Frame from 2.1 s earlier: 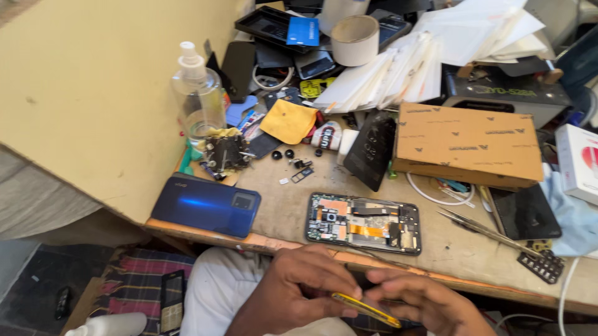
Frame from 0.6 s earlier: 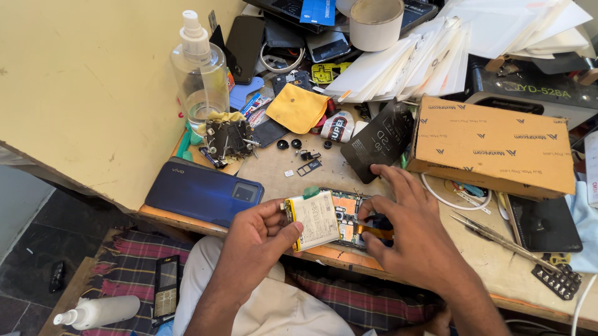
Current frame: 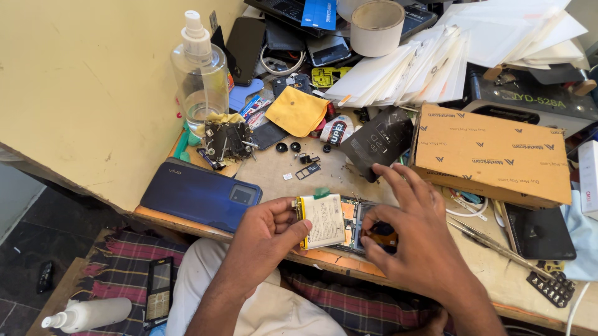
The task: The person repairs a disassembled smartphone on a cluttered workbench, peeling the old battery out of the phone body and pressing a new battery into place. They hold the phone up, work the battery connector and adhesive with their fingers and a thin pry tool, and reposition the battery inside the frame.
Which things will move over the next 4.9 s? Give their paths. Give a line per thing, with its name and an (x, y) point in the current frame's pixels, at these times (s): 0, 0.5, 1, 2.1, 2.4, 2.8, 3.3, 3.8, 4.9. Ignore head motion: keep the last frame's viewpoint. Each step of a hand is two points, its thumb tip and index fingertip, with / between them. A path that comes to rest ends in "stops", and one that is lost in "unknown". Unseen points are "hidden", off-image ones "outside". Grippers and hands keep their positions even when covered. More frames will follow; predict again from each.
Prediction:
white phone battery with yellow edge: (322, 221) (329, 225) (327, 226) (341, 235) (329, 243) (347, 227) (347, 220) (340, 224) (319, 200)
left hand: (310, 223)/(318, 208) (316, 226)/(326, 212) (314, 225)/(322, 213) (331, 227)/(341, 226) (319, 231)/(328, 232) (336, 221)/(345, 216) (337, 214)/(346, 203) (329, 220)/(334, 200) (347, 224)/(348, 224)
right hand: (368, 245)/(370, 227) (365, 248)/(364, 227) (363, 248)/(368, 232) (403, 243)/(405, 239) (402, 244)/(404, 239) (410, 238)/(391, 211) (410, 232)/(397, 219) (412, 237)/(397, 222) (396, 219)/(391, 197)

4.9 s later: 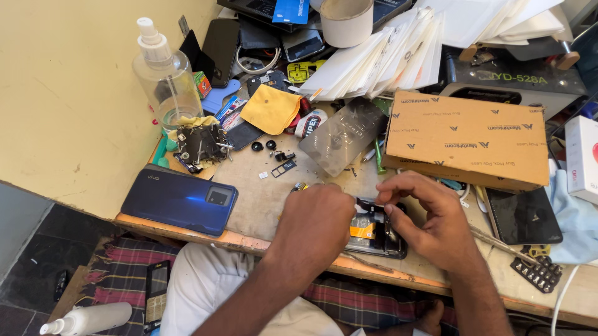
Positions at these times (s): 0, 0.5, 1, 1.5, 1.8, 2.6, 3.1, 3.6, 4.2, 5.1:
white phone battery with yellow edge: (308, 196) (297, 209) (296, 206) (323, 211) (324, 212) (338, 206) (339, 217) (345, 213) (355, 216) (365, 221)
left hand: (337, 218)/(339, 218) (347, 217)/(348, 214) (366, 212)/(349, 210) (324, 218)/(295, 209) (329, 223)/(300, 199) (336, 198)/(324, 198) (334, 212)/(321, 213) (340, 207)/(320, 208) (350, 222)/(330, 216) (352, 218)/(342, 189)
right hand: (386, 210)/(378, 188) (392, 209)/(381, 196) (396, 205)/(391, 187) (368, 231)/(375, 194) (362, 241)/(367, 196) (359, 234)/(365, 191) (377, 229)/(379, 216) (381, 221)/(380, 211) (398, 216)/(387, 209) (409, 208)/(400, 205)

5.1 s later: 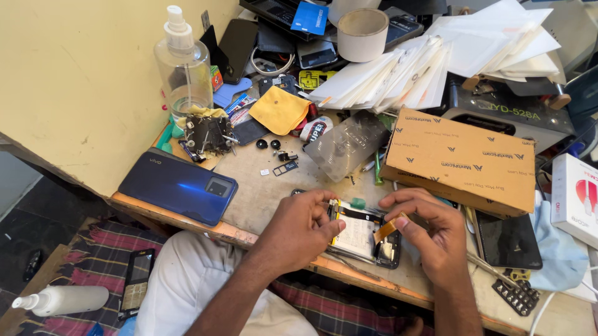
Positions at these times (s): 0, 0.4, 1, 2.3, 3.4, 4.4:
disassembled smartphone body: (346, 229) (345, 228) (344, 230) (362, 245) (354, 248) (353, 246)
dark glossy screen protector: (347, 146) (347, 146) (347, 146) (347, 146) (364, 143) (363, 143)
left hand: (342, 227)/(335, 198) (344, 223)/(338, 195) (352, 238)/(330, 187) (356, 268)/(353, 196) (366, 227)/(389, 178) (355, 221)/(387, 179)
right hand: (398, 223)/(390, 220) (403, 218)/(398, 221) (403, 220)/(397, 221) (370, 278)/(389, 231) (353, 276)/(375, 240) (356, 274)/(374, 239)

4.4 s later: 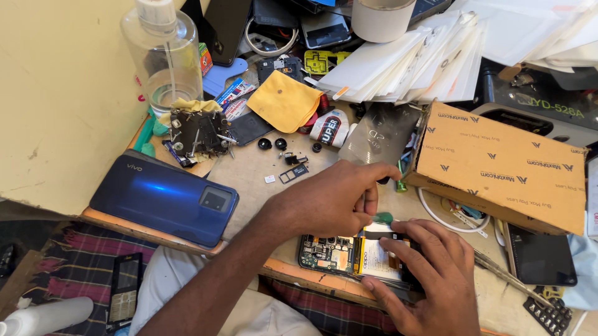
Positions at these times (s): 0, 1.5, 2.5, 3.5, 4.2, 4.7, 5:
disassembled smartphone body: (363, 250) (364, 243) (362, 238) (363, 234) (361, 236) (358, 237) (363, 240)
left hand: (365, 223)/(400, 177) (359, 284)/(356, 260) (337, 272)/(338, 252) (349, 269)/(346, 251) (364, 279)/(368, 264) (359, 284)/(367, 267) (364, 279)/(356, 256)
right hand: (365, 280)/(385, 243) (399, 267)/(403, 245) (392, 281)/(397, 272) (392, 274)/(397, 266) (389, 275)/(396, 269) (385, 283)/(402, 264) (384, 288)/(400, 255)

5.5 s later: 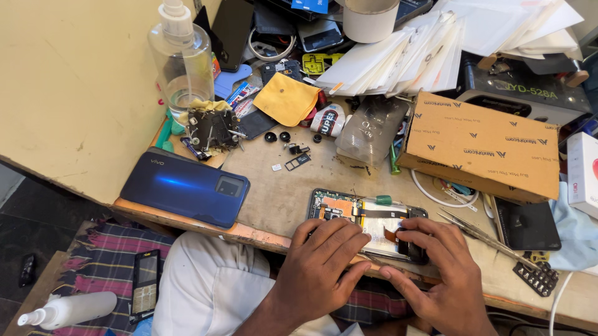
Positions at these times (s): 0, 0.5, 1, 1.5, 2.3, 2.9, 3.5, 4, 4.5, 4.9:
disassembled smartphone body: (368, 226) (366, 226) (366, 230) (366, 230) (366, 230) (372, 235) (373, 239) (374, 239) (373, 234) (370, 230)
left hand: (367, 267)/(365, 238) (362, 264)/(357, 233) (357, 264)/(358, 234) (356, 264)/(357, 235) (360, 263)/(359, 235) (366, 275)/(363, 244) (368, 283)/(363, 250) (364, 278)/(367, 247) (360, 274)/(367, 244) (352, 269)/(365, 241)
right hand: (385, 272)/(401, 236) (367, 271)/(387, 212) (364, 269)/(390, 215) (372, 268)/(406, 207) (363, 273)/(376, 213) (372, 278)/(372, 213) (375, 288)/(371, 217) (373, 286)/(371, 218) (373, 279)/(369, 211) (373, 272)/(370, 214)

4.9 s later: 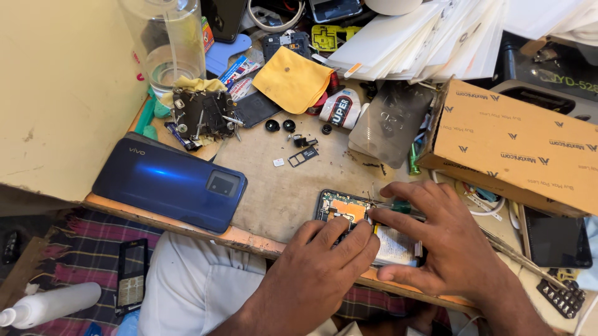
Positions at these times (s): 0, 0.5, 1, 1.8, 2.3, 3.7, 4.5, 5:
left hand: (354, 271)/(370, 242) (360, 275)/(368, 243) (374, 287)/(375, 241) (363, 270)/(354, 210) (365, 271)/(356, 215) (366, 262)/(362, 200) (364, 268)/(362, 214) (346, 266)/(351, 226)
right hand: (377, 277)/(377, 214) (371, 285)/(375, 217) (390, 293)/(389, 222) (372, 276)/(370, 216) (364, 286)/(369, 217) (377, 258)/(374, 216) (385, 269)/(380, 220) (375, 268)/(368, 216)

